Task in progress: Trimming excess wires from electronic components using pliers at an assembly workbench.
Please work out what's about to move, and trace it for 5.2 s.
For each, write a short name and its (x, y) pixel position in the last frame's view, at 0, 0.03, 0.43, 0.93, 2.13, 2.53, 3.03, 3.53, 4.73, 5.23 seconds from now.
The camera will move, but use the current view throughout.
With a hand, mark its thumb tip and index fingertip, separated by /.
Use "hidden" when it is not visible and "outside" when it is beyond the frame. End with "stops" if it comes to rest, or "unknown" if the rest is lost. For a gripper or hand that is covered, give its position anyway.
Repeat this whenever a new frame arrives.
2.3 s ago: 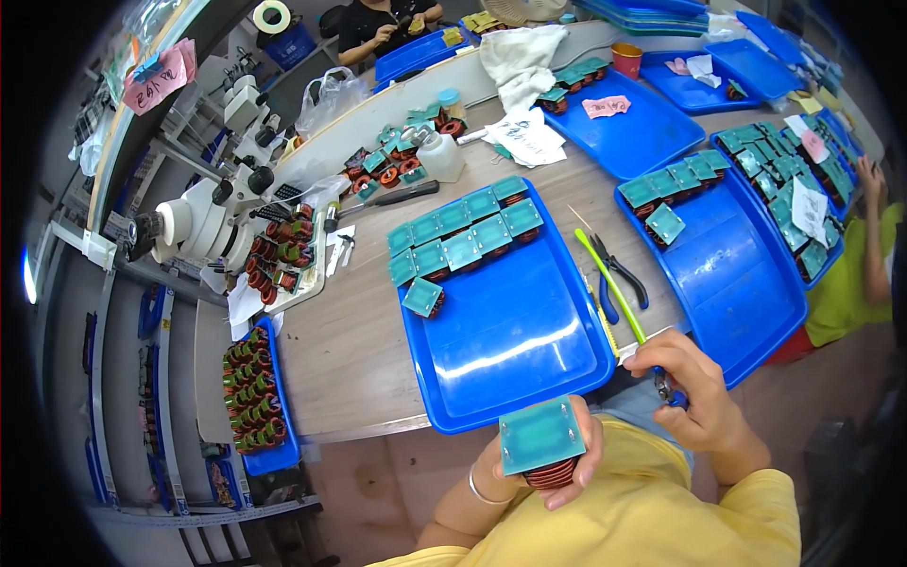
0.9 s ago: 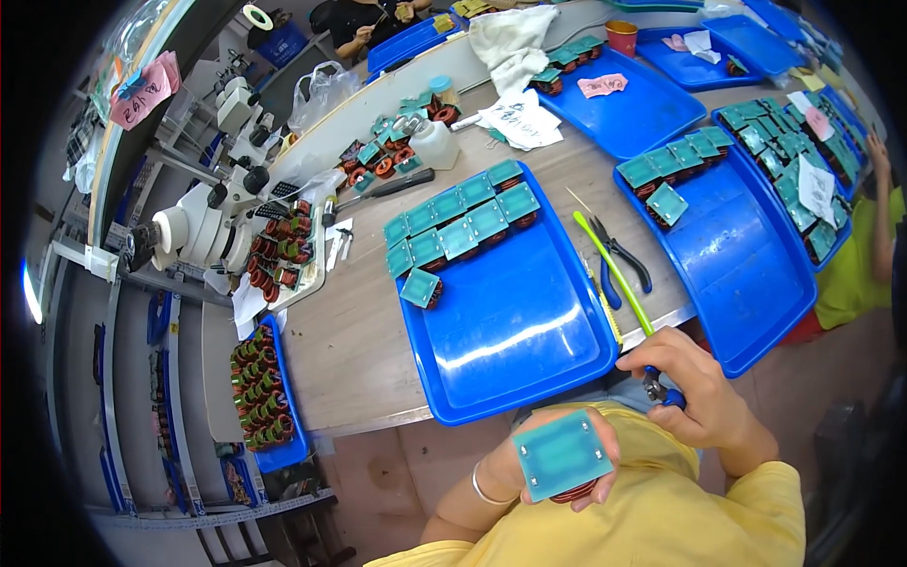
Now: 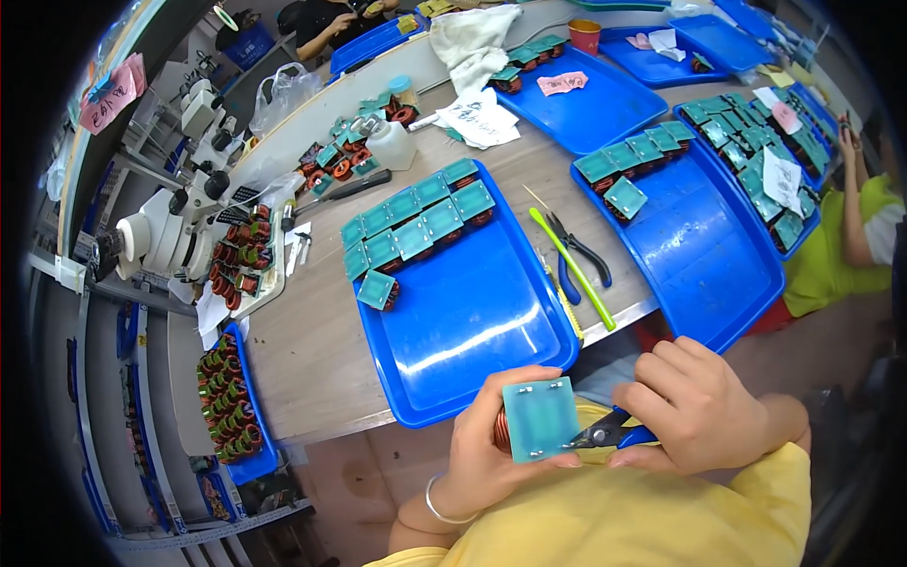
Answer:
copper coil inductor with green board: (537, 421) (536, 422) (540, 427) (517, 401) (545, 366) (543, 369) (539, 374) (534, 357) (526, 322) (534, 348)
copper coil inductor with green board: (378, 292) (378, 292) (378, 292) (378, 292) (378, 292) (378, 292) (378, 292) (378, 292) (390, 306) (455, 374)
blue-handled wire cutters: (612, 432) (613, 433) (621, 433) (634, 412) (634, 391) (632, 391) (626, 395) (627, 383) (581, 290) (604, 298)
left hand: (583, 464)/(545, 370) (585, 461)/(545, 371) (589, 463)/(548, 371) (436, 407)/(561, 367) (528, 375)/(548, 325) (527, 384)/(549, 328) (545, 411)/(549, 333) (531, 380)/(539, 325) (394, 318)/(370, 298) (468, 393)/(410, 319)
right hand: (608, 471)/(627, 401) (610, 470)/(630, 400) (615, 469)/(635, 399) (614, 451)/(626, 388) (623, 425)/(635, 371) (620, 424)/(632, 370) (614, 433)/(629, 369) (613, 416)/(627, 362) (533, 337)/(557, 308) (551, 372)/(573, 324)

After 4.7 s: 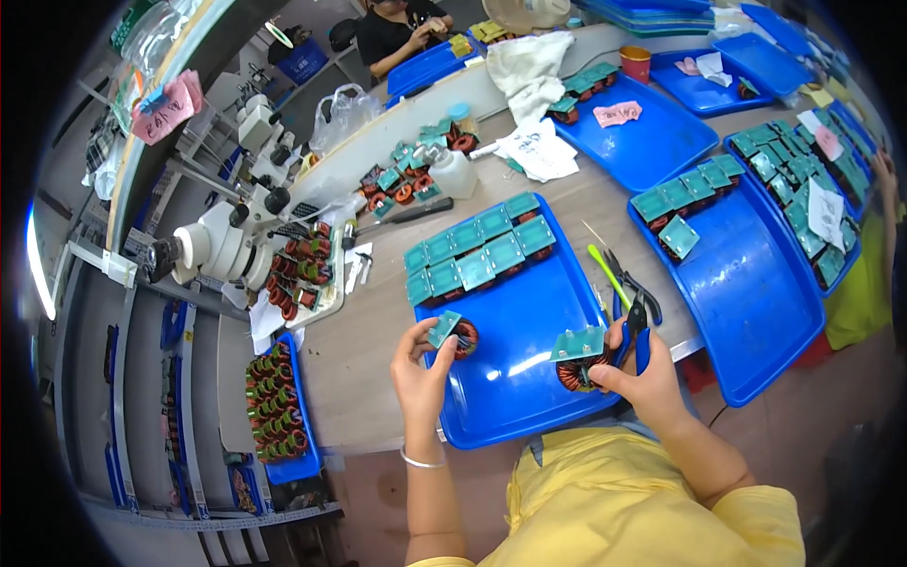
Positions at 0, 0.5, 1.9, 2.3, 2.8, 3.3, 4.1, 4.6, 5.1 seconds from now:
copper coil inductor with green board: (582, 357) (589, 385) (600, 405) (600, 399) (599, 392) (595, 396) (585, 386) (587, 390) (586, 373)
copper coil inductor with green board: (452, 333) (523, 409) (533, 425) (533, 419) (531, 418) (523, 417) (530, 400) (526, 397) (526, 393)
blue-handled wire cutters: (635, 329) (657, 341) (665, 363) (666, 363) (647, 351) (650, 355) (630, 446) (630, 464) (643, 412)
left hand: (454, 343)/(432, 322) (525, 423)/(475, 350) (532, 441)/(489, 368) (540, 435)/(488, 369) (553, 436)/(492, 366) (541, 435)/(478, 369) (543, 411)/(495, 360) (544, 411)/(487, 359) (545, 397)/(484, 349)
right hand: (588, 372)/(611, 345) (603, 408)/(627, 364) (610, 429)/(636, 386) (604, 427)/(636, 383) (613, 400)/(621, 370) (608, 412)/(620, 372) (568, 429)/(606, 411) (570, 432)/(605, 429) (573, 412)/(613, 395)

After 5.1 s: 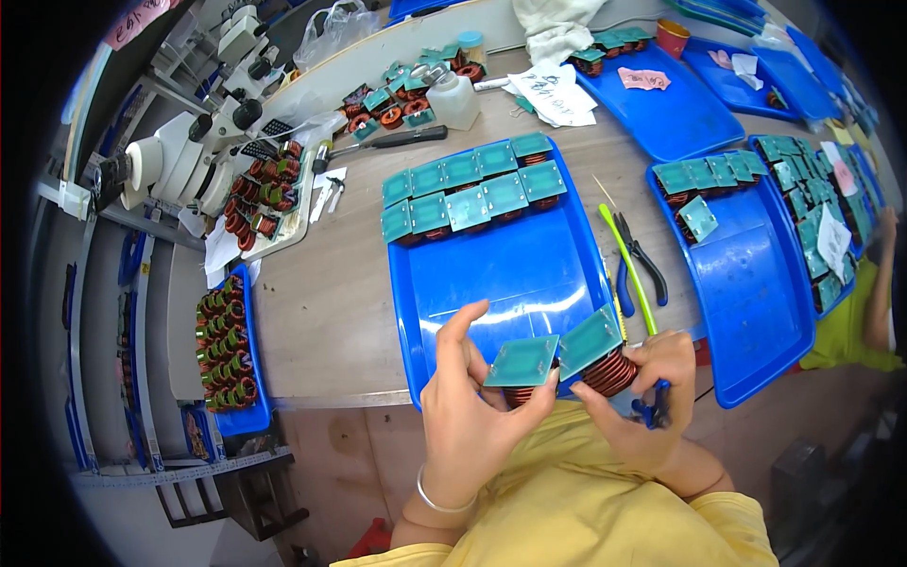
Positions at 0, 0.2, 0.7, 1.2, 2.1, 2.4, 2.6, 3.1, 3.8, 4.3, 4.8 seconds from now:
copper coil inductor with green board: (597, 352) (598, 348) (622, 347) (563, 357) (343, 318) (300, 282) (272, 235) (266, 216) hidden hidden hidden
copper coil inductor with green board: (523, 367) (529, 363) (534, 345) (529, 341) (521, 332) (521, 332) (521, 332) (521, 332) (519, 320) (613, 405) (636, 442)
blue-handled wire cutters: (656, 407) (661, 393) (702, 394) (647, 319) (617, 313) (616, 322) (619, 334) (627, 331) (656, 348) (683, 361) (690, 378)
left hand: (543, 373)/(478, 308) (535, 374)/(484, 302) (529, 360)/(492, 297) (542, 399)/(554, 322) (315, 312)/(336, 289) (307, 287)/(295, 276) (279, 241)/(261, 234) (287, 221)/(268, 210) (531, 323)/(494, 284) (568, 435)/(563, 332) (574, 472)/(544, 350)
right hand: (573, 394)/(630, 384) (576, 388)/(634, 367) (599, 391)/(670, 365) (589, 371)/(615, 325) (579, 352)/(587, 332) (584, 363)/(589, 349) (592, 365)/(598, 346) (595, 364)/(602, 348) (660, 363)/(623, 342) (627, 412)/(642, 350) (642, 440)/(643, 376)

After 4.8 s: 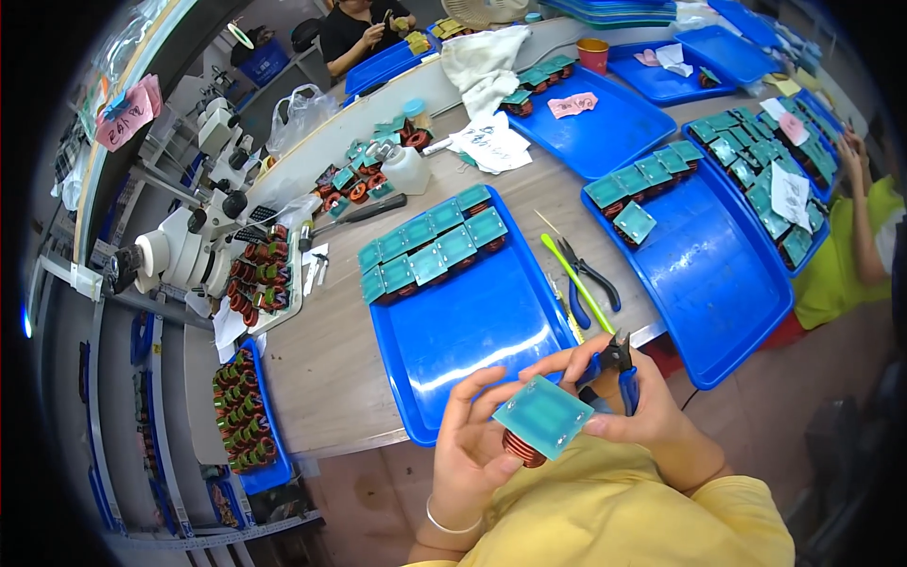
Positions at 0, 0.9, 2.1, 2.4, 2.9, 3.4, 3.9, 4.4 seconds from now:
copper coil inductor with green board: (541, 421) (539, 441) (510, 423) (492, 416) (500, 440) (497, 444) (498, 452) (502, 452)
blue-handled wire cutters: (618, 366) (650, 391) (573, 266) (566, 293) (571, 290) (634, 378) (631, 441) (625, 448)
yellow utility knife: (571, 320) (571, 320) (571, 320) (573, 348) (567, 341) (599, 410) (605, 457) (595, 454)
left hand: (523, 463)/(490, 367) (514, 465)/(535, 403) (495, 435)/(506, 382) (481, 434)/(480, 384) (499, 463)/(482, 394) (502, 464)/(532, 398) (518, 487)/(528, 414) (532, 492)/(516, 416)
right hand: (581, 428)/(573, 373) (576, 460)/(600, 383) (577, 285)/(582, 260) (571, 309)/(578, 291) (579, 307)/(589, 298) (607, 422)/(588, 374) (605, 483)/(562, 443) (594, 477)/(557, 439)

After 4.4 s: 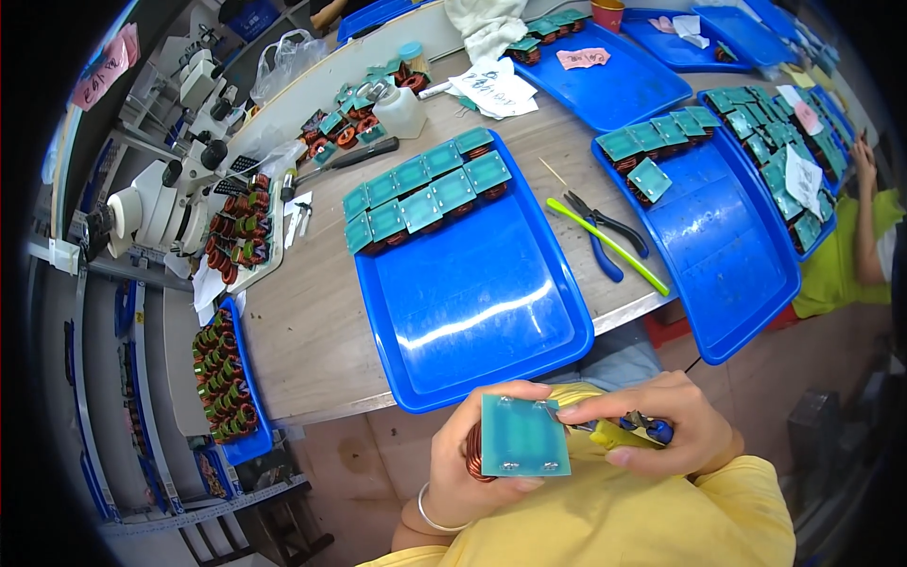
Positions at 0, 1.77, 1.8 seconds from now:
copper coil inductor with green board: (519, 437) (506, 422) (505, 420)
blue-handled wire cutters: (648, 428) (636, 397) (634, 401)
left hand: (551, 483)/(522, 386) (533, 456)/(499, 368) (531, 455)/(497, 366)

